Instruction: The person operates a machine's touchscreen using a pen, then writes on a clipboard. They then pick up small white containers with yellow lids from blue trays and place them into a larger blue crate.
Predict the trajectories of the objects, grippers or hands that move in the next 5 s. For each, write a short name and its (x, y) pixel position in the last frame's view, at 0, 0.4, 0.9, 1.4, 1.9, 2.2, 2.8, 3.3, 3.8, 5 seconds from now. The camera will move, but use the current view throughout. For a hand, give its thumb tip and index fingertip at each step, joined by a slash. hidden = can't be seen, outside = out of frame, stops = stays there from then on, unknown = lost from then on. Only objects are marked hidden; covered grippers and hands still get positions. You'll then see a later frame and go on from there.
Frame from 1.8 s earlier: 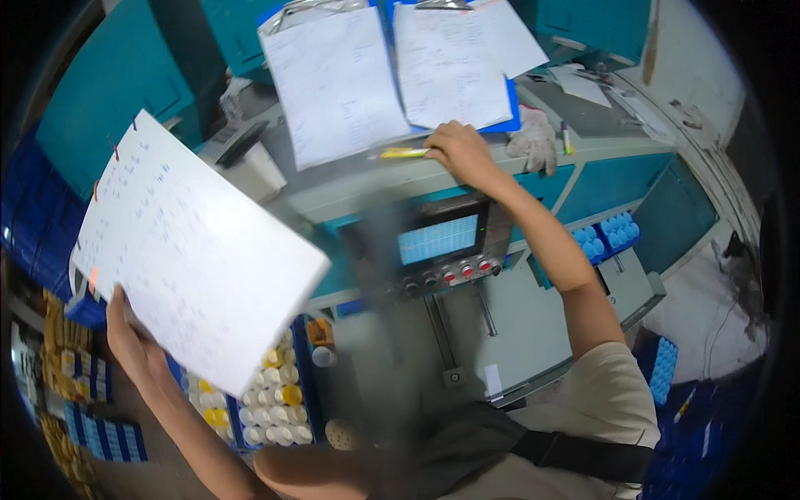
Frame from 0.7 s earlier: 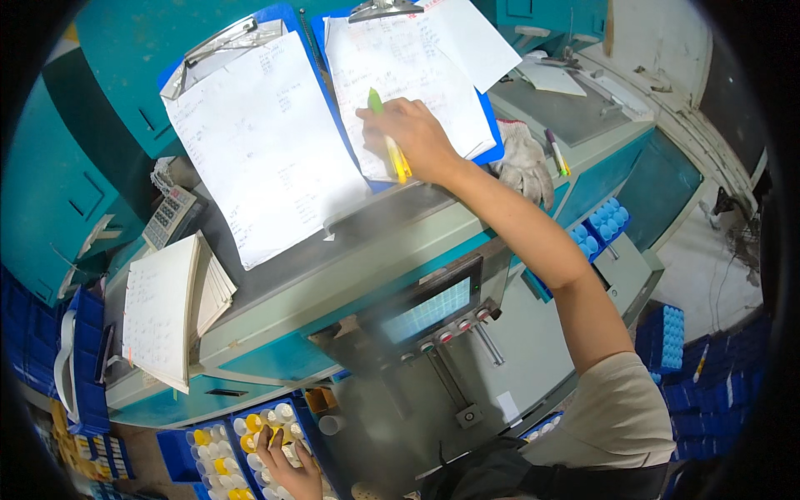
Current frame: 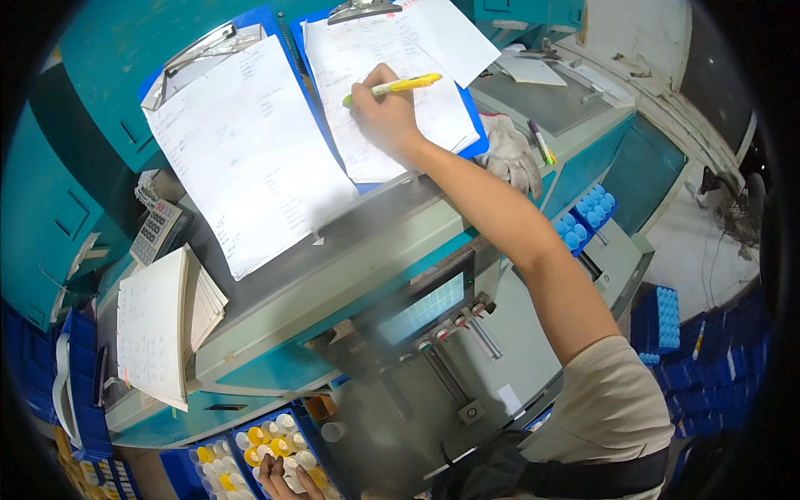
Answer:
yellow and green pen: (394, 87) (394, 93) (394, 89) (393, 86) (394, 84) (403, 80) (394, 99) (361, 210) (356, 220) (356, 220)
left hand: (298, 466)/(279, 457) (301, 469)/(284, 462) (306, 467)/(289, 459) (307, 466)/(291, 458) (308, 468)/(292, 459) (307, 469)/(289, 460) (276, 491)/(258, 479) outside outside outside
right hand: (349, 90)/(363, 95) (348, 81)/(361, 83) (352, 86)/(365, 93) (351, 91)/(365, 97) (354, 88)/(367, 95) (358, 88)/(371, 96) (357, 98)/(362, 87) (393, 205)/(387, 179) (372, 281)/(359, 259) outside

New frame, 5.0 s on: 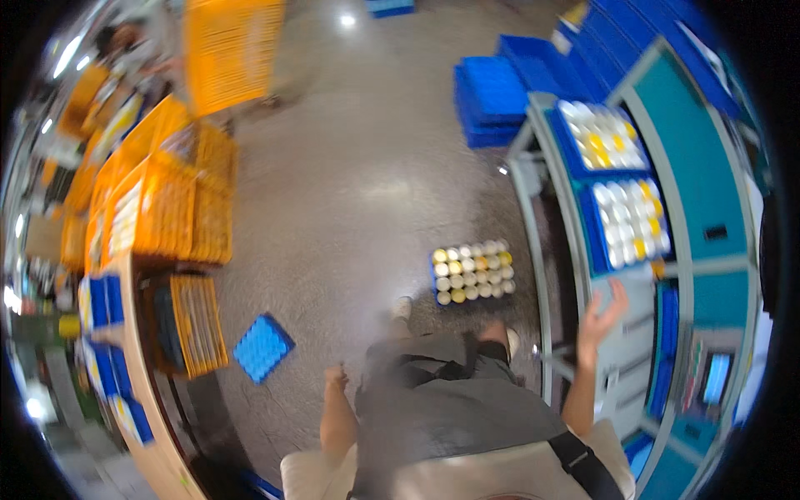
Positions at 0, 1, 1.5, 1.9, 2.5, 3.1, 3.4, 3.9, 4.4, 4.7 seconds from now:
left hand: (341, 359)/(341, 364) (436, 126)/(433, 129) (545, 107)/(551, 100) (555, 121)/(571, 118) (554, 122)/(566, 108) (553, 122)/(560, 111) (553, 124)/(564, 110) (551, 119)/(573, 112) (544, 114)/(548, 110) (542, 118)/(545, 120)
right hand: (602, 294)/(614, 284) (553, 165)/(563, 162) (610, 197)/(614, 200) (614, 192)/(611, 193) (643, 223)/(641, 220) (650, 225)/(648, 227) (650, 225)/(648, 228) (640, 205)/(638, 205) (644, 212)/(640, 210) (645, 220)/(644, 215)

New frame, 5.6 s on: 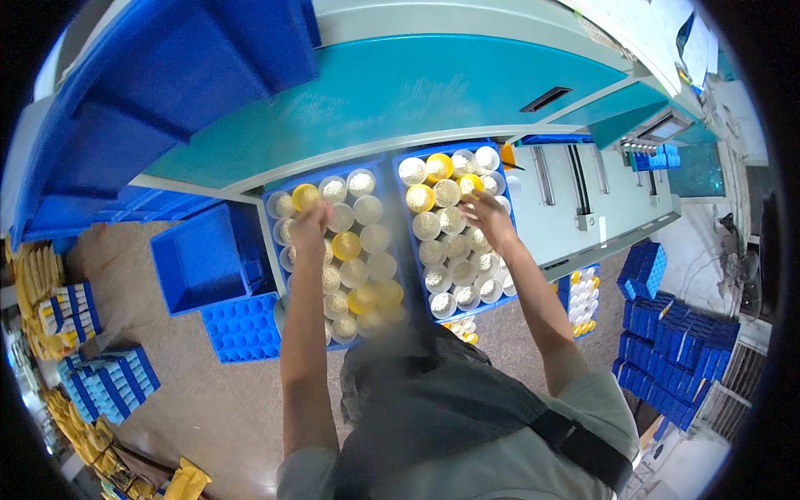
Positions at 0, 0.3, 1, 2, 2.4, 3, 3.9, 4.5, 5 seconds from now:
bunch of white and yellow cups: (354, 290) (354, 290) (354, 290) (343, 293) (373, 356) (464, 361) (454, 347) (446, 351) (393, 362)
blue rack filled with cups: (461, 330) (461, 330) (461, 330) (461, 330) (461, 330) (461, 330) (461, 330) (438, 329) (386, 337)
left hand: (318, 204)/(321, 204) (346, 174)/(319, 171) (433, 210)/(431, 177) (326, 307)/(328, 279) (350, 384)/(345, 367) (453, 377)/(451, 361) (429, 354)/(419, 347) (410, 345)/(416, 343) (359, 358)/(363, 353)
right hand: (473, 200)/(472, 191) (490, 221)/(493, 193) (467, 201)/(457, 173) (362, 298)/(356, 277) (401, 379)/(389, 364) (471, 369)/(470, 356) (479, 328)/(483, 321) (457, 322)/(456, 319) (411, 333)/(412, 327)

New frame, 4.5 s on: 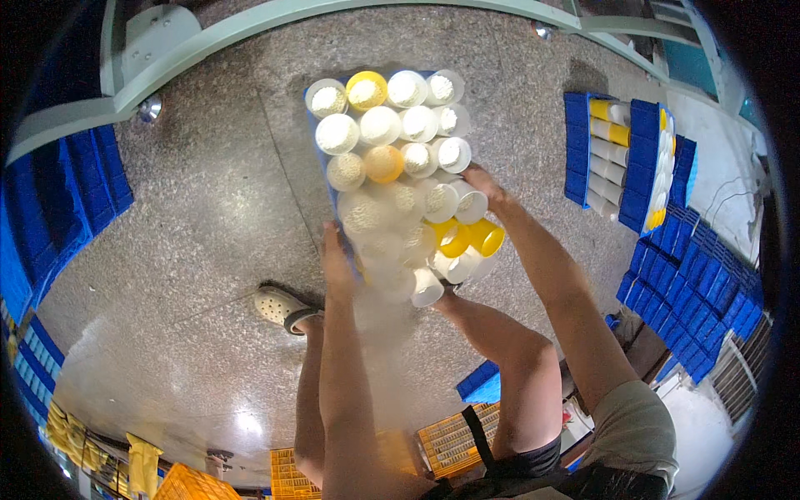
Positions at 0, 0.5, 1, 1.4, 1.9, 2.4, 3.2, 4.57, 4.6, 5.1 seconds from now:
bunch of white and yellow cups: (419, 237) (295, 268) (265, 285) (265, 285) (265, 285) (265, 285) (265, 285) (265, 285) (265, 285) hidden
bunch of white and yellow cups: hidden hidden hidden hidden hidden (229, 412) (240, 172) (217, 187) stops
blue rack filled with cups: (398, 169) (263, 210) (242, 233) stops
left hand: (326, 222)/(345, 218) (222, 267)/(235, 254) unknown
right hand: (443, 166)/(437, 163) (327, 191)/(333, 181) (276, 492)/(234, 438) unknown

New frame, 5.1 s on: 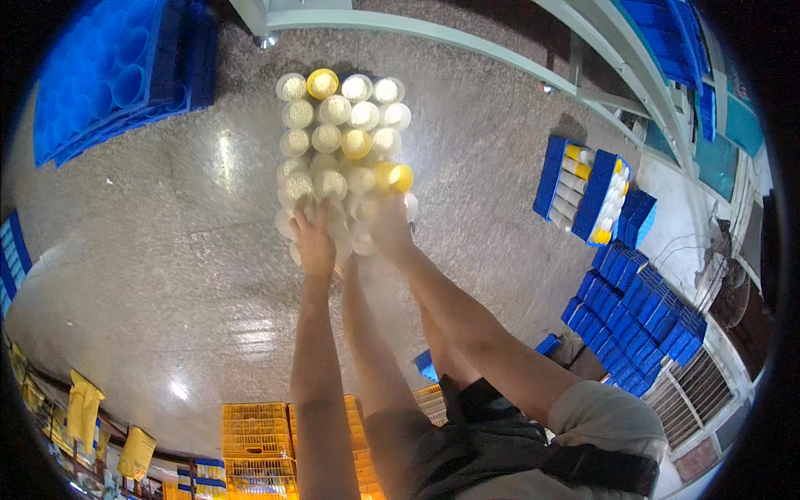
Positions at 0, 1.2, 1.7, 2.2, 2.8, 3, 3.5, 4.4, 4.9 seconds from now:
bunch of white and yellow cups: (346, 210) (342, 207) (342, 200) stops
bunch of white and yellow cups: hidden hidden hidden hidden hidden hidden hidden (376, 106) (347, 116)
left hand: (320, 233)/(324, 198) (315, 234)/(312, 211) (314, 213)/(311, 196) (324, 221)/(321, 193) (473, 123)/(460, 83) unknown
right hand: (373, 217)/(372, 198) (377, 223)/(361, 188) (376, 225)/(368, 189) (375, 225)/(369, 190) (500, 196)/(512, 137) unknown

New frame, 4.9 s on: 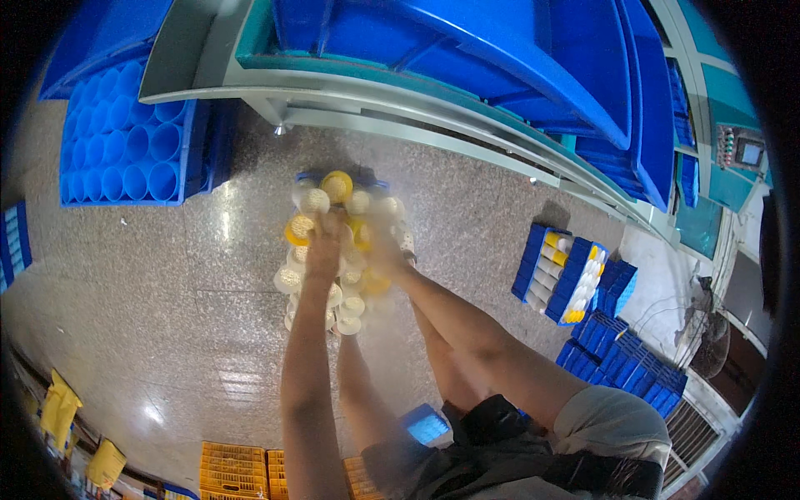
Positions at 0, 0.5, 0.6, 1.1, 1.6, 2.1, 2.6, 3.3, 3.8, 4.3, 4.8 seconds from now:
bunch of white and yellow cups: (348, 222) (343, 217) (342, 215) (329, 217) (329, 217) (329, 217) hidden hidden hidden hidden hidden
blue plastic bin: (438, 56) (438, 56) (438, 56) (438, 56) outside outside (492, 496) outside outside stops
blue plastic bin: (644, 119) (644, 119) (644, 119) (644, 119) (621, 59) outside outside outside outside outside outside
left hand: (326, 249)/(336, 214) (322, 227)/(317, 186) (318, 225)/(311, 186) (400, 210)/(369, 166) (516, 47)/(497, 52) outside/(430, 498) (511, 481)/(505, 475) (530, 498)/(527, 493) (516, 497)/(510, 496) (519, 497)/(512, 495) outside/(492, 498)
right hand: (368, 252)/(361, 217) (375, 246)/(371, 210) (365, 232)/(359, 195) (442, 248)/(445, 208) (596, 133)/(599, 109) (488, 494)/outside outside outside outside outside outside

